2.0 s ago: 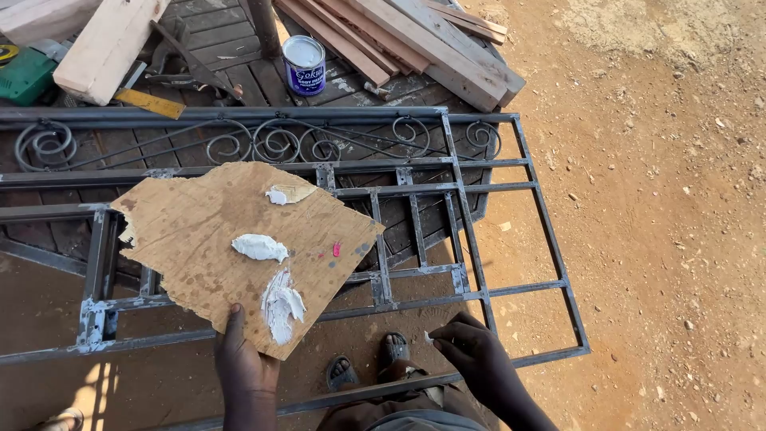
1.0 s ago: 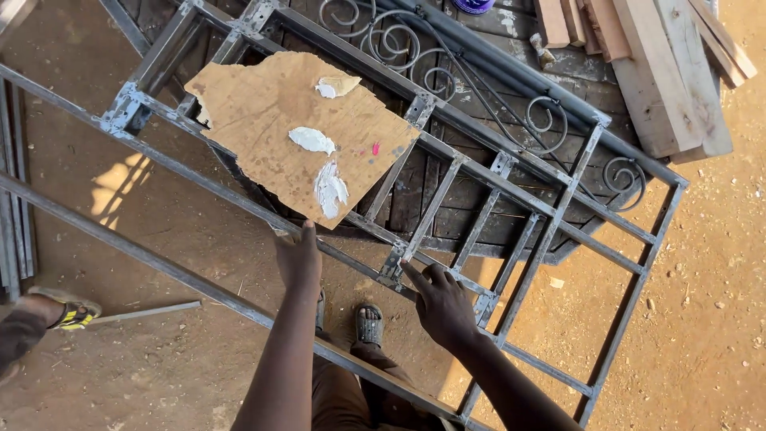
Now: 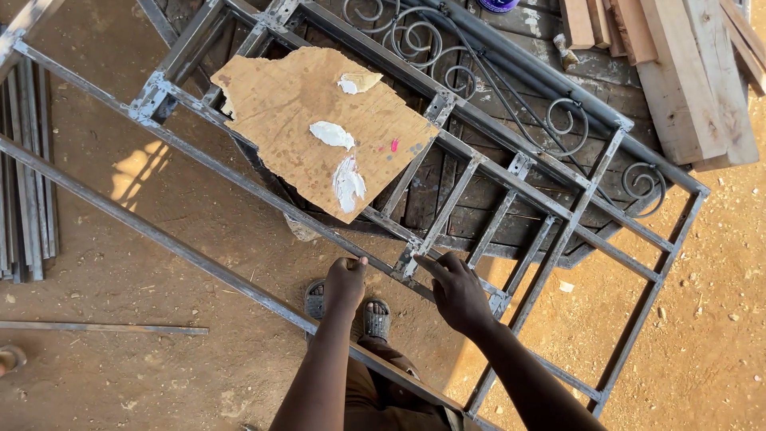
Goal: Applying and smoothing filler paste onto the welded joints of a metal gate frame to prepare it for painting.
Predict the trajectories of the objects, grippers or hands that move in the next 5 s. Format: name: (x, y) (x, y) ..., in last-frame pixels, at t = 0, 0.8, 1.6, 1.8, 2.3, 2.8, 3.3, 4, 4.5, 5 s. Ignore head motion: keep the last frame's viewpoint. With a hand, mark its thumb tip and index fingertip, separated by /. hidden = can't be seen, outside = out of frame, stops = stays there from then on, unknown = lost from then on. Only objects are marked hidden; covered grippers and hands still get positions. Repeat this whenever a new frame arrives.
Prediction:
left hand: (361, 258)/(359, 266) (365, 257)/(361, 266) (363, 258)/(355, 268) (363, 259)/(356, 271) (368, 261)/(387, 277) (360, 265)/(386, 278) (362, 266)/(387, 279) (364, 265)/(375, 277) (354, 278)/(362, 285) (351, 275)/(347, 283)
right hand: (436, 283)/(417, 261) (420, 290)/(408, 277) (432, 296)/(410, 272) (439, 282)/(423, 251) (434, 300)/(407, 283) (429, 299)/(400, 273) (421, 309)/(395, 286) (432, 280)/(424, 244) (436, 291)/(434, 249) (394, 282)/(424, 256)

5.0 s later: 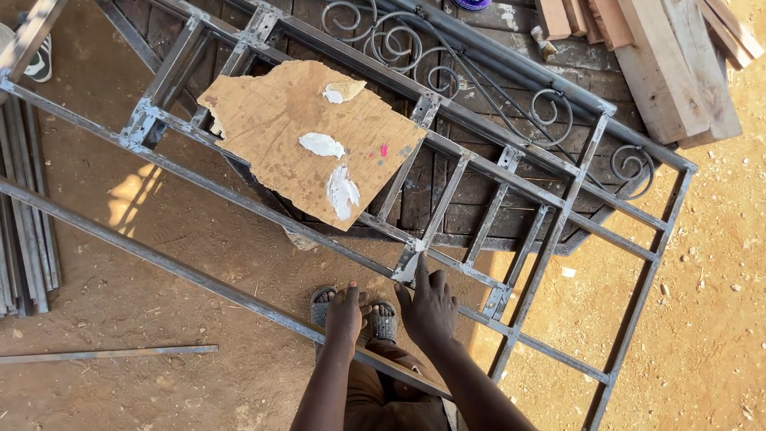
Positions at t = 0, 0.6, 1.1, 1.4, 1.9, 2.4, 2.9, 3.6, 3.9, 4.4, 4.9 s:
left hand: (353, 280)/(350, 289) (353, 283)/(350, 293) (349, 290)/(354, 296) (334, 293)/(343, 300) (337, 294)/(343, 299) (334, 293)/(340, 297) (333, 294)/(340, 299) (332, 296)/(342, 297) (331, 295)/(345, 302) (314, 242)/(318, 235) (299, 199)/(303, 202)
right hand: (396, 284)/(423, 256) (388, 271)/(412, 244) (401, 270)/(406, 240) (435, 268)/(431, 240) (436, 281)/(423, 264) (439, 291)/(443, 284) (426, 258)/(417, 228) (418, 267)/(408, 238) (418, 239)/(424, 202) (354, 221)/(353, 188) (330, 223)/(326, 193)

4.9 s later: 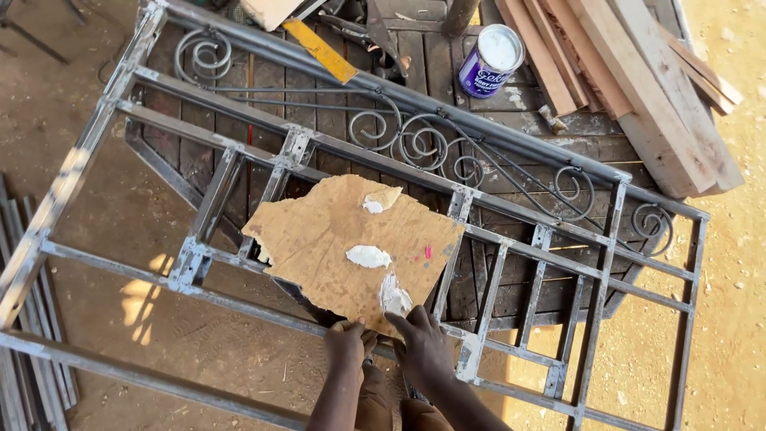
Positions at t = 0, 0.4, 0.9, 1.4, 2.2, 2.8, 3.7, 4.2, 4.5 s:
broken plywood board with filler paste: (356, 249) (291, 206) (295, 199) (296, 193) (298, 191) (301, 195) (305, 191) stops
left hand: (361, 321)/(364, 320) (295, 279)/(296, 280) (300, 271)/(302, 275) (300, 268)/(301, 273) stops
right hand: (398, 344)/(388, 312) (432, 296)/(442, 266) (445, 243)/(465, 212) (450, 231)/(471, 209) (443, 239)/(449, 208) (379, 260)/(368, 231) (425, 229)/(448, 198) (443, 199)/(461, 188) (452, 201)/(469, 185)

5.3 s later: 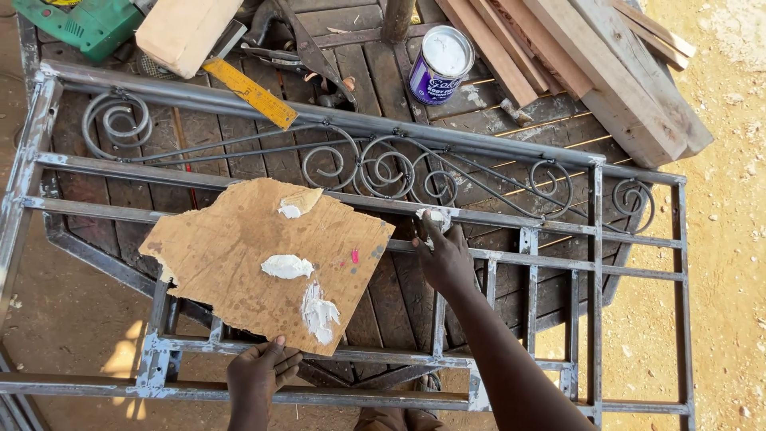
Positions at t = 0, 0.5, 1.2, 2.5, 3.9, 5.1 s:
broken plywood board with filler paste: (266, 260) (268, 261) (321, 268) (400, 241) stops
left hand: (285, 339)/(285, 341) (285, 340)/(285, 343) (325, 346)/(324, 346) (227, 259)/(200, 268) (245, 259)/(211, 263) (240, 259)/(210, 263)
right hand: (415, 241)/(427, 212) (427, 242)/(451, 208) (476, 309)/(498, 271) (286, 239)/(280, 203) (251, 215)/(233, 194) (244, 201)/(235, 162)

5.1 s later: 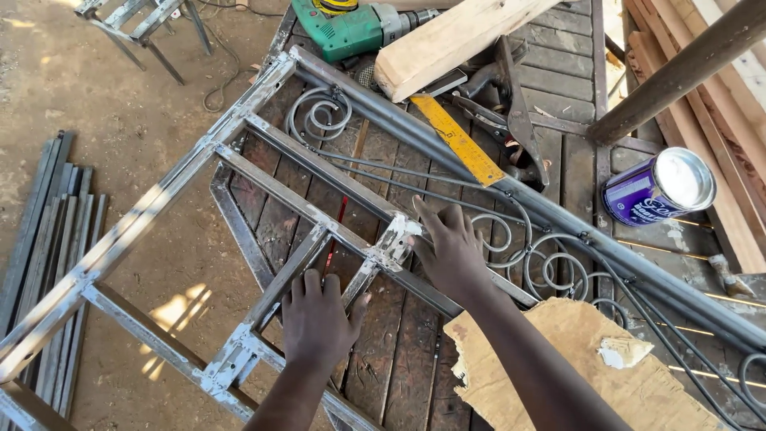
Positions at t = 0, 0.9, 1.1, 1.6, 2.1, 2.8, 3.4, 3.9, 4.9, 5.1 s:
right hand: (409, 240)/(418, 197) (397, 257)/(395, 234) (399, 263)/(389, 237) (395, 273)/(380, 254) (403, 280)/(397, 249) (411, 271)/(400, 249) (388, 278)/(388, 265) (399, 248)/(400, 227) (409, 292)/(399, 269) (411, 306)/(407, 294)

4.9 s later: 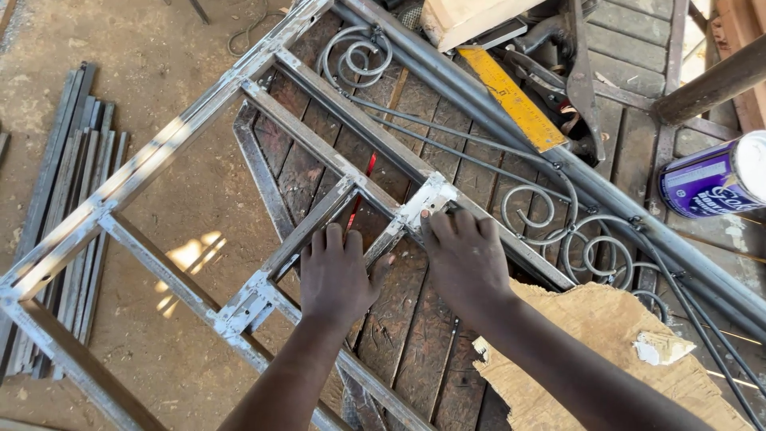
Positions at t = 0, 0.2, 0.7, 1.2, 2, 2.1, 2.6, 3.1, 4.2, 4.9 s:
right hand: (437, 257)/(428, 232) (437, 273)/(434, 259) (438, 249)/(434, 212) (413, 253)/(410, 222) (414, 229)/(411, 201) (442, 220)/(443, 187) (400, 209)/(421, 210) (503, 405)/(516, 368) outside (423, 223)/(446, 184)

